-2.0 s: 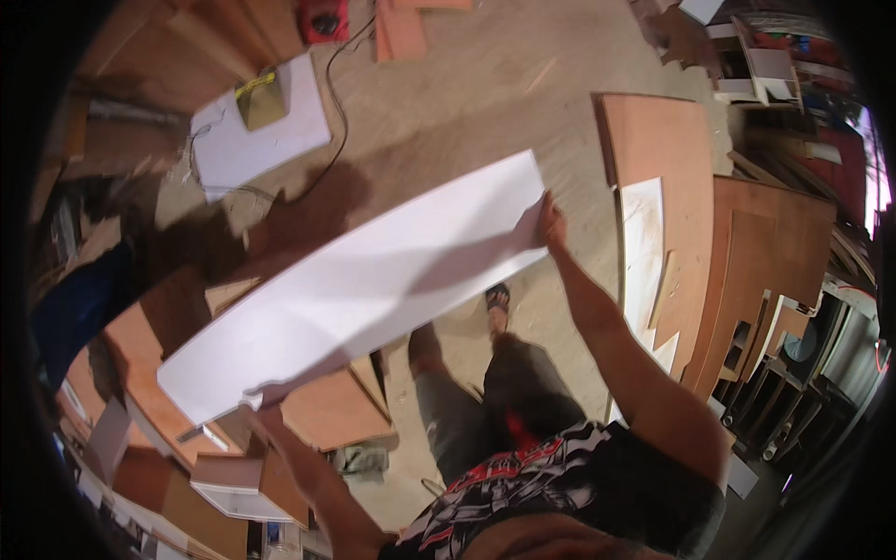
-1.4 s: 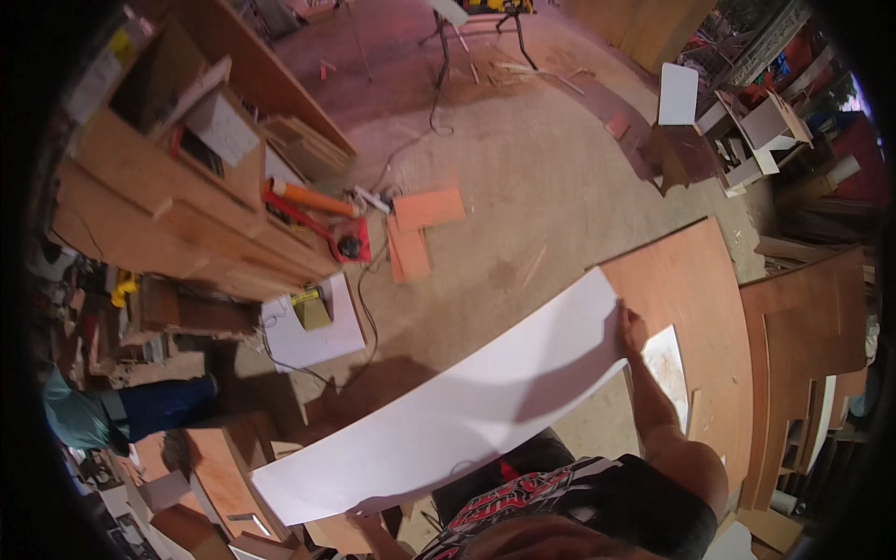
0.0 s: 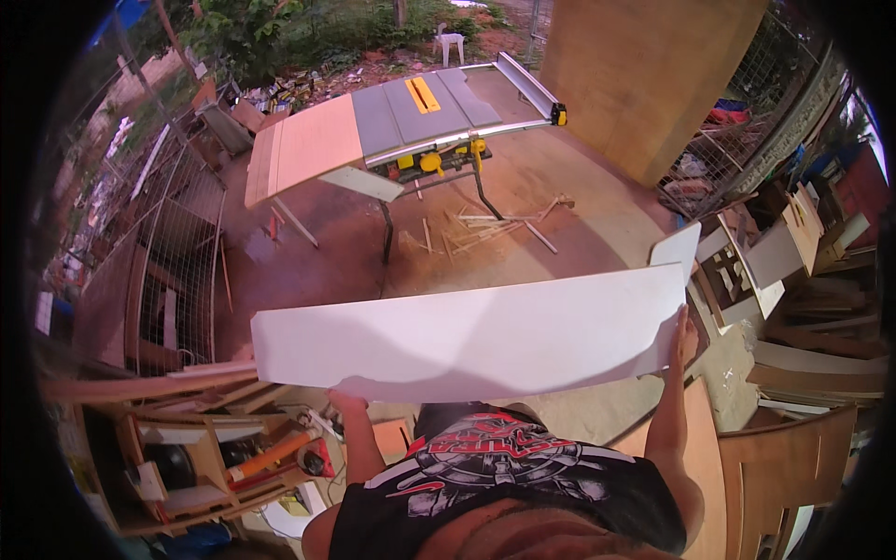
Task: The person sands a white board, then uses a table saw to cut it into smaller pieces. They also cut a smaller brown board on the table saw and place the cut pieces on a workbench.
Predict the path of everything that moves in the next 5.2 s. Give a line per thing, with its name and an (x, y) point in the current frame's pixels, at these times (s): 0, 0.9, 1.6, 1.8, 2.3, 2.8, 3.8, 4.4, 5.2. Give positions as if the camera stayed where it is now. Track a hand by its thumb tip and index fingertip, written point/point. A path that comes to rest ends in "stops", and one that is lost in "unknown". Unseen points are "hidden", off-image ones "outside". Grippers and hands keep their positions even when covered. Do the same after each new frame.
large white laminated board: (476, 339) (431, 160) (440, 160) (437, 160) (423, 169) (423, 149) (418, 148) (430, 134) (423, 128)
left hand: (357, 383)/(351, 382) (311, 222)/(317, 227) (319, 204)/(325, 211) (321, 201)/(328, 208) (351, 217)/(362, 214) (394, 202)/(399, 201) (363, 219)/(360, 223) (406, 167)/(403, 153) (403, 157)/(401, 144)
right hand: (685, 306)/(678, 321) (544, 125)/(555, 139) (551, 144)/(552, 153) (551, 141)/(554, 155) (523, 140)/(542, 131) (488, 153)/(480, 135) (485, 156)/(475, 135) (481, 150)/(473, 129) (478, 142)/(471, 121)

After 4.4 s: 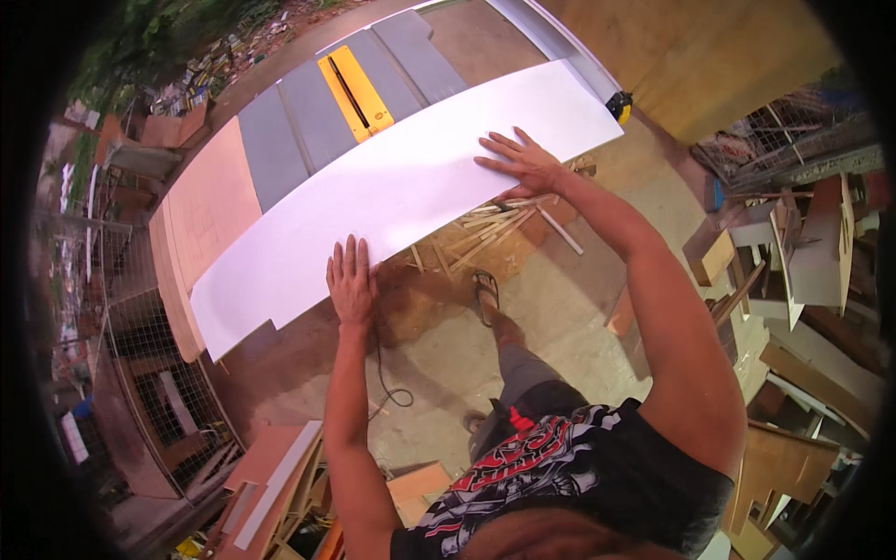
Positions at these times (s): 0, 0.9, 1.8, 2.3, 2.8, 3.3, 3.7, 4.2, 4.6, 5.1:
large white laminated board: (399, 189) (382, 176) (385, 170) (376, 167) (369, 163) (388, 144) (364, 147) (358, 131) (356, 114) (351, 105)
left hand: (374, 266)/(361, 242) (363, 247)/(352, 224) (359, 239)/(350, 215) (359, 235)/(348, 212) (358, 229)/(345, 206) (349, 223)/(341, 199) (347, 210)/(336, 189) (337, 192)/(328, 172) (325, 177)/(319, 156) unknown
right hand: (498, 201)/(477, 160) (489, 180)/(470, 138) (485, 172)/(465, 131) (484, 166)/(464, 127) (483, 163)/(463, 123) (474, 155)/(456, 116) (468, 145)/(450, 108) (456, 127)/(438, 93) (443, 110)/(426, 79) (439, 103)/(423, 71)

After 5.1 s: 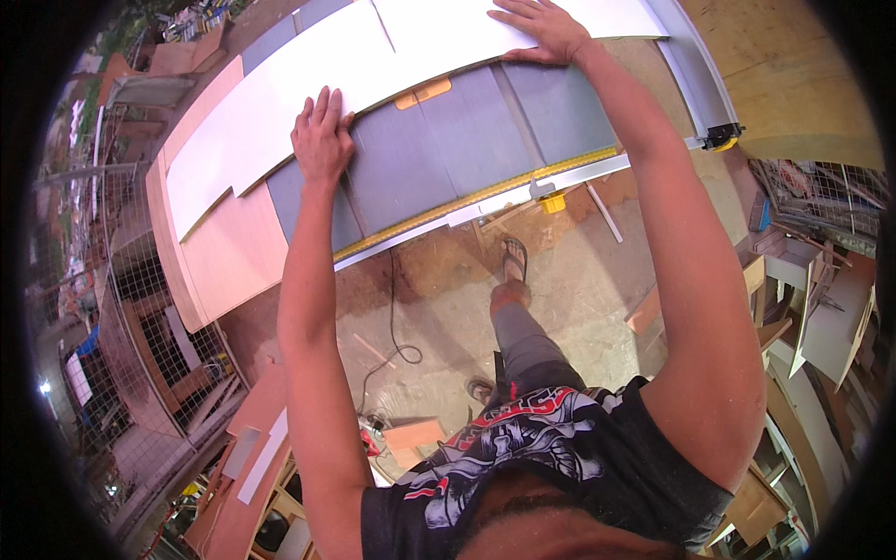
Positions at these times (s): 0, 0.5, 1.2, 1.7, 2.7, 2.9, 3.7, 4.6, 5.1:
large white laminated board: (392, 42) (385, 49) (386, 38) (466, 15) outside outside outside outside outside
notched white board piece: hidden hidden hidden (282, 82) (282, 77) (282, 79) (277, 82) (253, 104) (253, 104)

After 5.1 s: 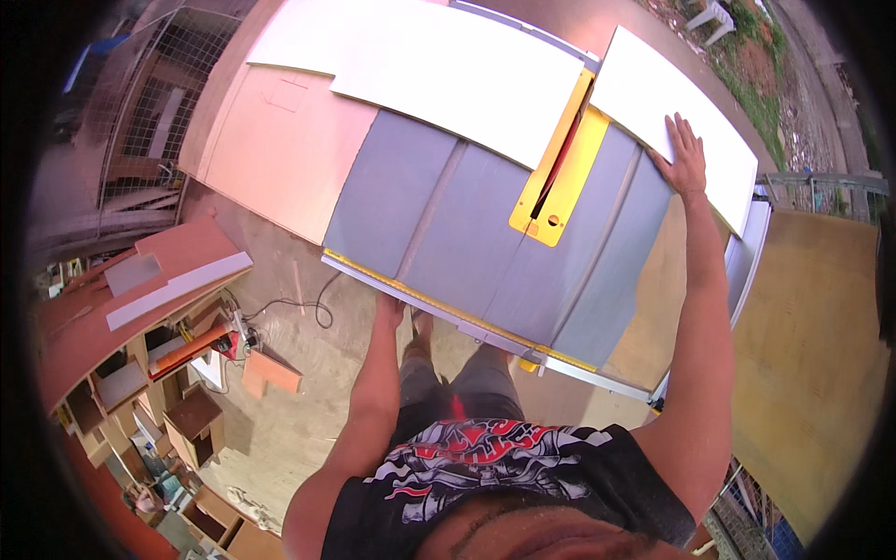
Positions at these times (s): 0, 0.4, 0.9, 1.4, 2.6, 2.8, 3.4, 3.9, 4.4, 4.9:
large white laminated board: (679, 119) (678, 124) (673, 120) (678, 114) (739, 45) (576, 138) (291, 450) (298, 517) (312, 550) (313, 525)
left hand: (390, 279)/(393, 272) (384, 371)/(386, 366) (397, 409)/(395, 402) (413, 404)/(412, 399) (405, 365)/(409, 354) (367, 367)/(391, 342) (326, 500)/(325, 479) (316, 528)/(316, 521) outside (366, 559)/(371, 547)
right hand: (651, 149)/(669, 115) (643, 149)/(662, 111) (682, 205)/(670, 142) (709, 164)/(701, 135) unknown

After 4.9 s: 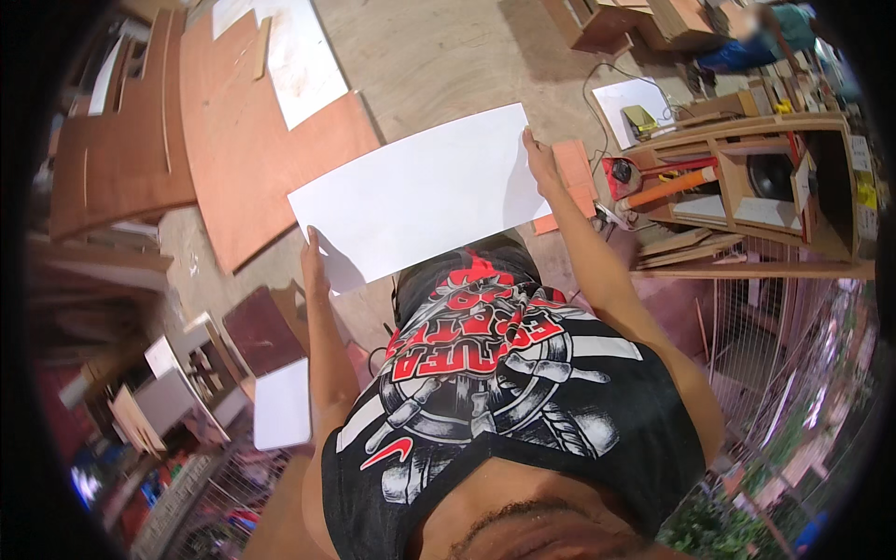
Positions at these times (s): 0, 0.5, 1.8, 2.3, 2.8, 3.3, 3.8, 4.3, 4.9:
large white laminated board: (423, 196) (480, 84) outside outside outside outside outside outside hidden
left hand: (311, 227)/(323, 228) (364, 80)/(374, 98) outside outside outside outside outside outside outside
right hand: (524, 129)/(525, 143) (585, 76)/(579, 95) outside outside outside outside outside outside unknown

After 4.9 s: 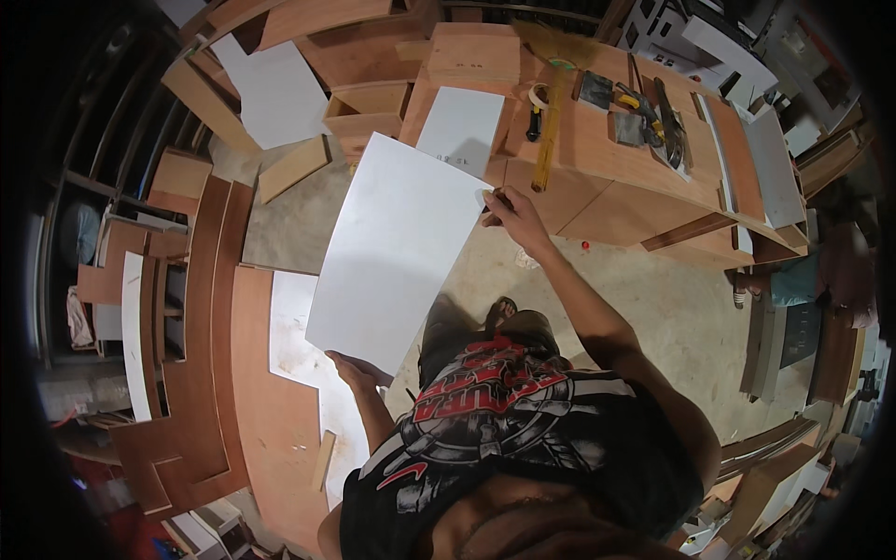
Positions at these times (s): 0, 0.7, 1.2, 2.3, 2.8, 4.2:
large white laminated board: (392, 255) (424, 127) (445, 102) (461, 64) stops
left hand: (324, 351)/(336, 339) (324, 159)/(338, 175) (346, 108)/(358, 118) (431, 158)/(431, 163) (440, 166)/(444, 161) (425, 191)/(420, 172)
right hand: (490, 195)/(488, 205) (514, 128)/(514, 137) (525, 115)/(526, 127) (485, 178)/(500, 178) (487, 175)/(503, 178) (459, 200)/(491, 176)

